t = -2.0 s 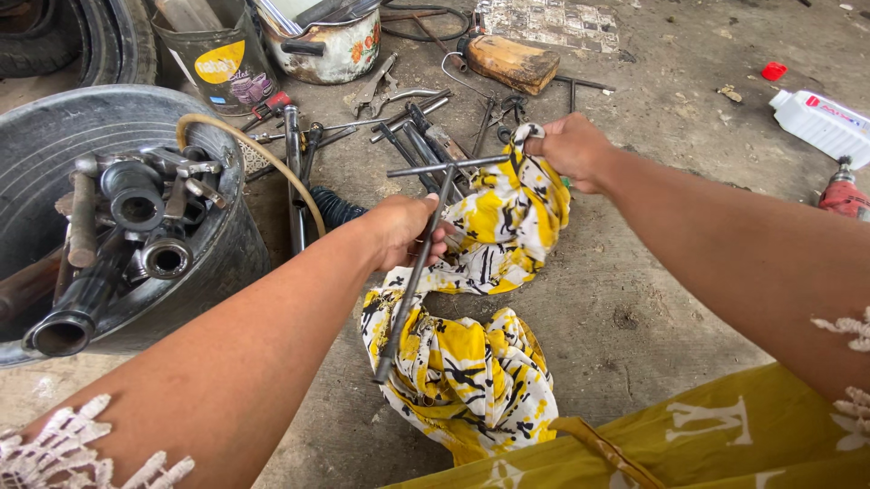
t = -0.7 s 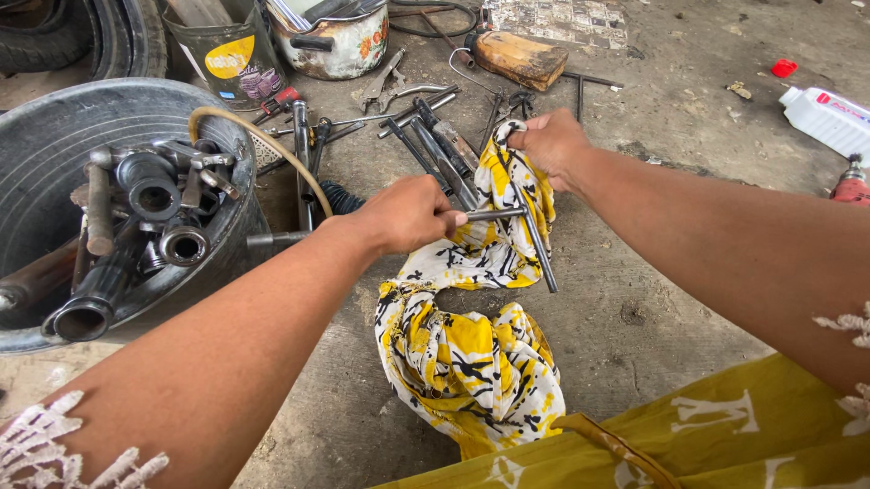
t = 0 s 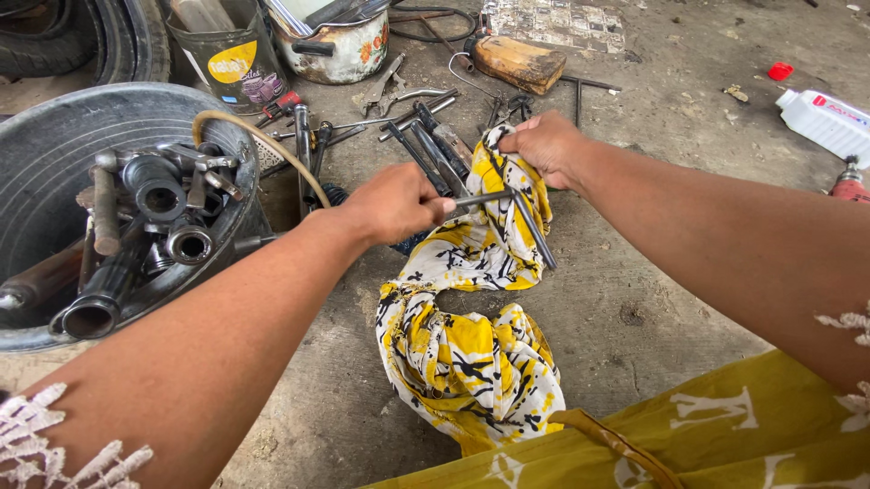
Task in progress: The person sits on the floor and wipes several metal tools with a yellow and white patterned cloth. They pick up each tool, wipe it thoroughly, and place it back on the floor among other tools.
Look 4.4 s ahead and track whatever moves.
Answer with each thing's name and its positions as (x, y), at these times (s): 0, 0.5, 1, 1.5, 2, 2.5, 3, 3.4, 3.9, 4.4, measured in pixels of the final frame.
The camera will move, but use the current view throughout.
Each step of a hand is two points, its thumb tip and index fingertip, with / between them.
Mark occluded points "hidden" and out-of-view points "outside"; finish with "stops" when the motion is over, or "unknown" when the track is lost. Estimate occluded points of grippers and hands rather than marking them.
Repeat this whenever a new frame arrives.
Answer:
slim silver T-handle socket wrench: (415, 213) (384, 196) (415, 220) (390, 198) (395, 196) (482, 208) (499, 180) (453, 137) (495, 152) (467, 153)
left hand: (451, 211)/(434, 221) (426, 194)/(414, 200) (456, 217)/(439, 222) (414, 178)/(413, 196) (411, 162)/(414, 182) (461, 157)/(481, 207) (475, 234)/(472, 269) (446, 185)/(452, 211) (485, 194)/(492, 223) (460, 204)/(467, 223)
right hand: (500, 143)/(498, 145) (490, 155)/(488, 157) (504, 140)/(500, 143) (504, 143)/(501, 146) (524, 124)/(505, 124) (514, 100)/(497, 98) (546, 86)/(529, 84) (458, 147)/(448, 152) (519, 77)/(500, 79) (484, 102)/(472, 110)

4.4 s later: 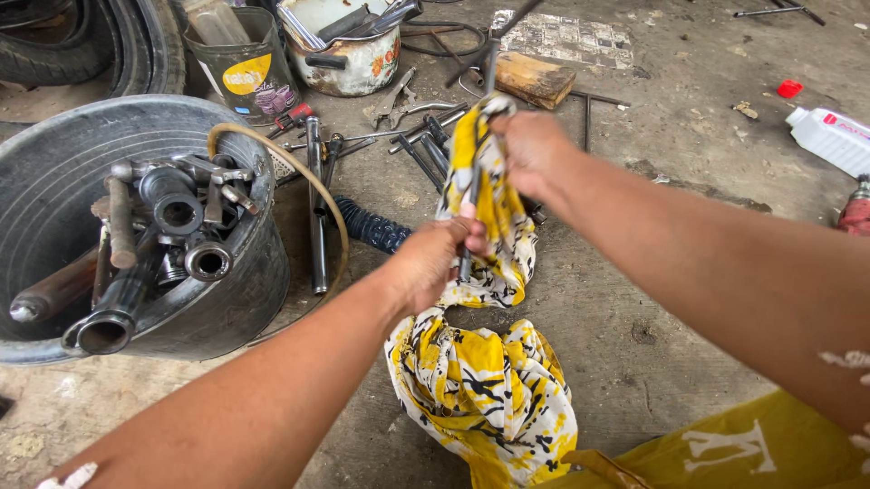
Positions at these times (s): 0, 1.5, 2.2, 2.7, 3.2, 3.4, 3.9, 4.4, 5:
slim silver T-handle socket wrench: (478, 163) (482, 154) (447, 170) (432, 182) (405, 173) (408, 170) (417, 169) (410, 161) (447, 203)
left hand: (471, 213)/(478, 232) (474, 210)/(480, 235) (417, 151)/(413, 164) (407, 147)/(414, 152) (374, 143)/(374, 145) (385, 149)/(385, 150) (401, 147)/(397, 152) (407, 144)/(396, 150) (438, 164)/(440, 171)
right hand: (495, 114)/(483, 121) (495, 111)/(484, 116) (455, 186)/(446, 189) (451, 208)/(440, 206) (475, 241)/(461, 234) (493, 239)/(474, 233) (493, 248)/(479, 243) (486, 249)/(478, 247) (459, 204)/(448, 205)

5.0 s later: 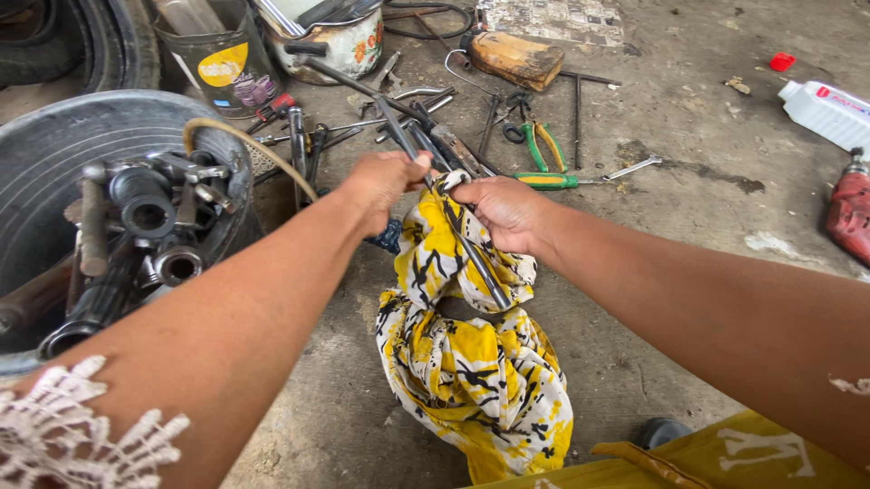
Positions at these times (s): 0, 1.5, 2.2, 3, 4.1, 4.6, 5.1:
yellow and white patterned cloth: (470, 337) (501, 328) (509, 325) (503, 330) (551, 247) (519, 302) (515, 303)
slim silver T-handle socket wrench: (438, 197) (497, 192) (253, 47) (126, 123) (82, 222) stops
left hand: (428, 158)/(430, 164) (492, 232)/(514, 232) outside/(250, 20) (57, 125)/(113, 120) (552, 182)/(536, 216) (470, 168)/(462, 182) (452, 204)/(455, 219)
right hand: (450, 198)/(439, 200) (499, 101)/(480, 100) (463, 140)/(453, 142) (453, 158)/(442, 161) (654, 46)/(631, 50) (513, 133)/(506, 142) (446, 164)/(461, 156)

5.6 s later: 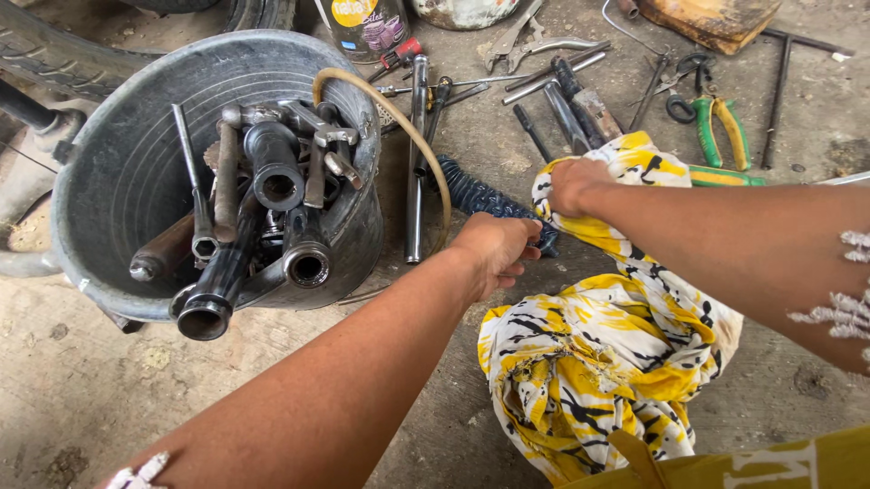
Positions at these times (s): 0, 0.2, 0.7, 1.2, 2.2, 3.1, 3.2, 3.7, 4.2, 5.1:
yellow and white patterned cloth: (605, 333) (592, 339) (576, 347) (565, 338) (585, 349) (584, 332) (587, 330) (586, 325) (574, 331) (568, 365)
short black T-handle socket wrench: (544, 152) (547, 174) (548, 126) (551, 124) (644, 212) (641, 203) (668, 207) (671, 199) (626, 138) (520, 195)
left hand: (539, 227)/(539, 242) (547, 211)/(545, 225) (541, 149)/(533, 169) (557, 113)/(551, 133) (596, 167)/(593, 180) (635, 190)/(634, 198) (650, 206)/(644, 216) (671, 185)/(673, 193) (631, 112)/(628, 139) (474, 43)/(479, 44)
right hand: (550, 194)/(568, 180) (550, 190)/(564, 204) (587, 128)/(575, 164) (568, 121)/(553, 129) (589, 108)/(583, 103) (681, 65)/(656, 72) (727, 38)/(701, 43) (724, 34)/(690, 35) (624, 68)/(606, 77) (532, 168)/(506, 163)

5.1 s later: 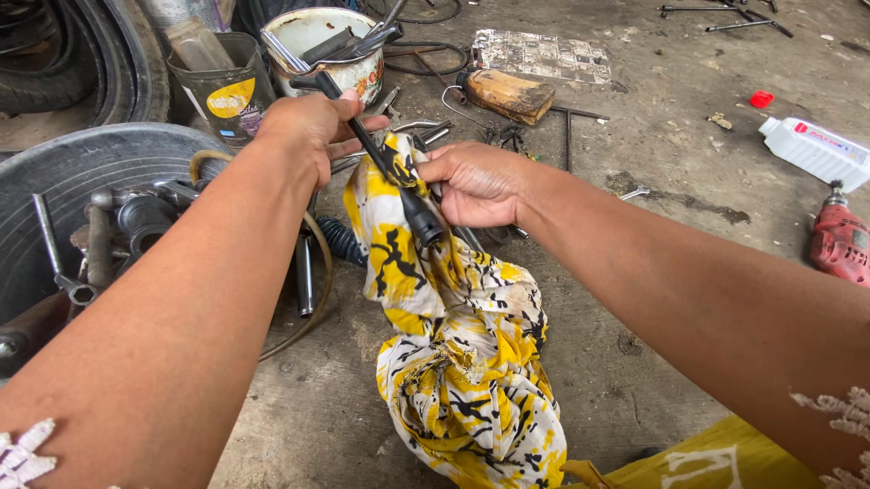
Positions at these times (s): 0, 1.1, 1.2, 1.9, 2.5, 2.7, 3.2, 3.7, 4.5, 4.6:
yellow and white patterned cloth: (459, 326) (469, 327) (468, 324) (470, 319) (477, 322) (480, 321) (477, 319) (484, 314) (506, 347) (503, 341)
short black T-handle socket wrench: (377, 155) (352, 124) (355, 113) (272, 91) (75, 214) (81, 228) (118, 216) stops
left hand: (351, 97)/(355, 98) (326, 69)/(298, 97) (337, 64)/(319, 94) (234, 16)/(244, 46) (98, 194)/(108, 206) (112, 205)/(115, 212) (95, 158)/(75, 171) (406, 103)/(375, 111) (448, 173)/(457, 218) (428, 163)/(446, 216)
right hand: (405, 178)/(387, 178) (441, 170)/(435, 174) (455, 163)/(447, 164) (429, 128)/(417, 139) (481, 149)/(469, 158) (481, 160)/(470, 167) (487, 154)/(474, 162) (520, 78)/(486, 90) (586, 179)/(582, 189) (562, 173)/(561, 185)

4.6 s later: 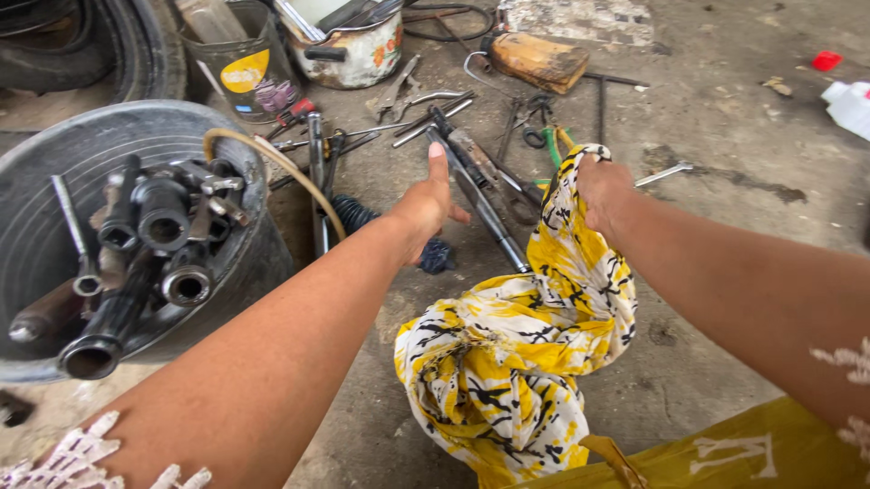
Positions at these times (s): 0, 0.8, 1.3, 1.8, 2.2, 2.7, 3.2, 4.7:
yellow and white patterned cloth: (517, 333) (526, 324) (505, 309) (485, 324) (483, 344) (478, 336) (481, 336) (486, 340)
long dark rusty T-handle socket wrench: (478, 159) (478, 159) (483, 127) (474, 79) (436, 92) (383, 92) (428, 135) (422, 165)
left hand: (437, 150)/(458, 205) (392, 158)/(441, 217) (410, 158)/(447, 210) (420, 98)/(414, 124) (442, 96)/(444, 134) (427, 113)/(444, 132) (446, 186)/(454, 209) (427, 188)/(433, 210)
right hand: (585, 157)/(584, 169) (507, 184)/(512, 196) (487, 132)/(473, 153) (487, 85)/(466, 110) (475, 123)/(448, 154) (515, 131)/(490, 160) (462, 132)/(441, 155) (512, 192)/(493, 193)

